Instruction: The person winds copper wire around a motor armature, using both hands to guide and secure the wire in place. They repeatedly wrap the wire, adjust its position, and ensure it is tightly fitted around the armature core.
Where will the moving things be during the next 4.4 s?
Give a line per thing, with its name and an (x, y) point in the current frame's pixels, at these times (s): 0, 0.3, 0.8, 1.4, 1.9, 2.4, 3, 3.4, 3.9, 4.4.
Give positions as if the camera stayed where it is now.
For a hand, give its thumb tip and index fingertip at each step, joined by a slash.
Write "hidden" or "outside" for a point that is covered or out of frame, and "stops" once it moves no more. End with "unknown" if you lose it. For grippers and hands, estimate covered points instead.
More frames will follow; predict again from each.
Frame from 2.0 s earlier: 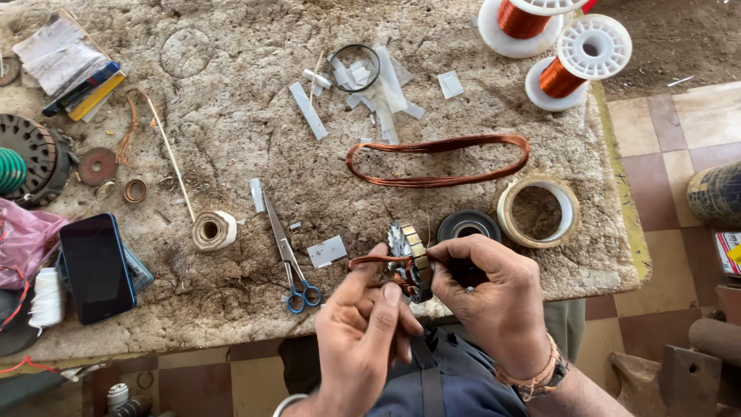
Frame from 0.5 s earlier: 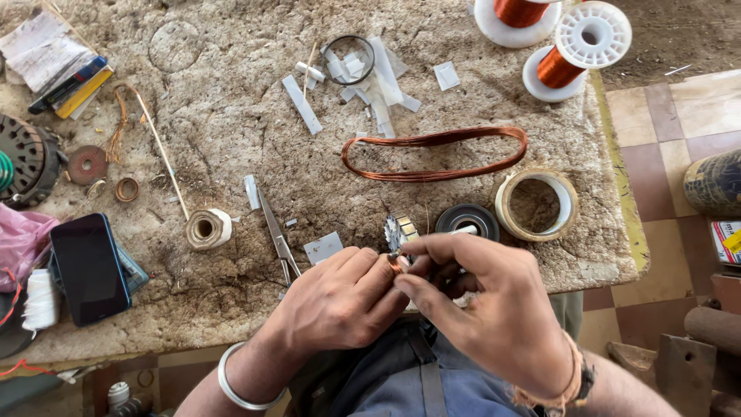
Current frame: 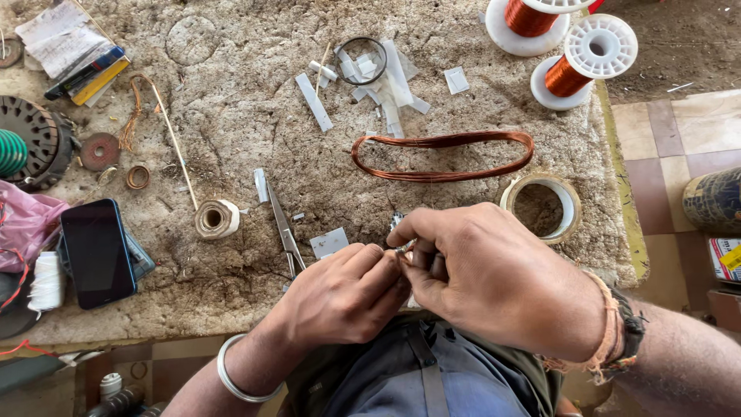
slotted metal motor armature with shaft: (401, 237) (411, 245) (415, 247) (413, 246) (415, 246) stops
small copper wire coil: (416, 258) (425, 255) (426, 262) (427, 253) (431, 256) (425, 254) (427, 251) (431, 251) (425, 243) (426, 236)
left hand: (398, 291)/(401, 274) (394, 282)/(406, 257) (407, 286)/(410, 271) (403, 297)/(415, 276) (419, 297)/(424, 275) (412, 289)/(418, 275) (416, 294)/(419, 277) (423, 287)/(420, 270) (412, 274)/(414, 265) (411, 265)/(414, 257)
right hand: (416, 277)/(406, 249) (443, 260)/(445, 246) (443, 264)/(445, 249) (442, 271)/(433, 259) (451, 302)/(441, 273) (449, 294)/(438, 276) (446, 291)/(438, 270) (446, 289)/(437, 270) (445, 278)/(438, 259) (453, 264)/(436, 255)

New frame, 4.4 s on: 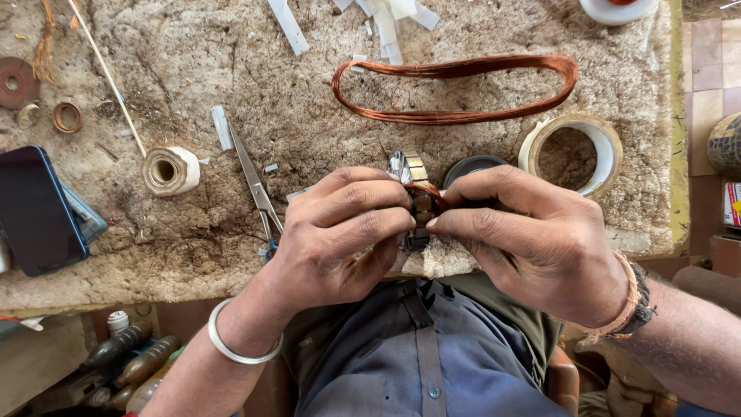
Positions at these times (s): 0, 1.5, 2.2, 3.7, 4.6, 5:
slotted metal motor armature with shaft: (413, 199) (412, 202) (411, 201) (415, 208) (416, 210) (422, 217)
small copper wire coil: (425, 193) (419, 194) (416, 197) (426, 224) stops
left hand: (405, 229)/(409, 222) (401, 229)/(408, 220) (403, 228)/(379, 198) (416, 227)/(406, 212) (417, 228)/(410, 207) (413, 232)/(421, 197)
right hand: (458, 228)/(437, 218) (437, 234)/(446, 217) (439, 230)/(440, 214) (441, 237)/(450, 211) (437, 225)/(448, 210) (438, 224)/(443, 208)

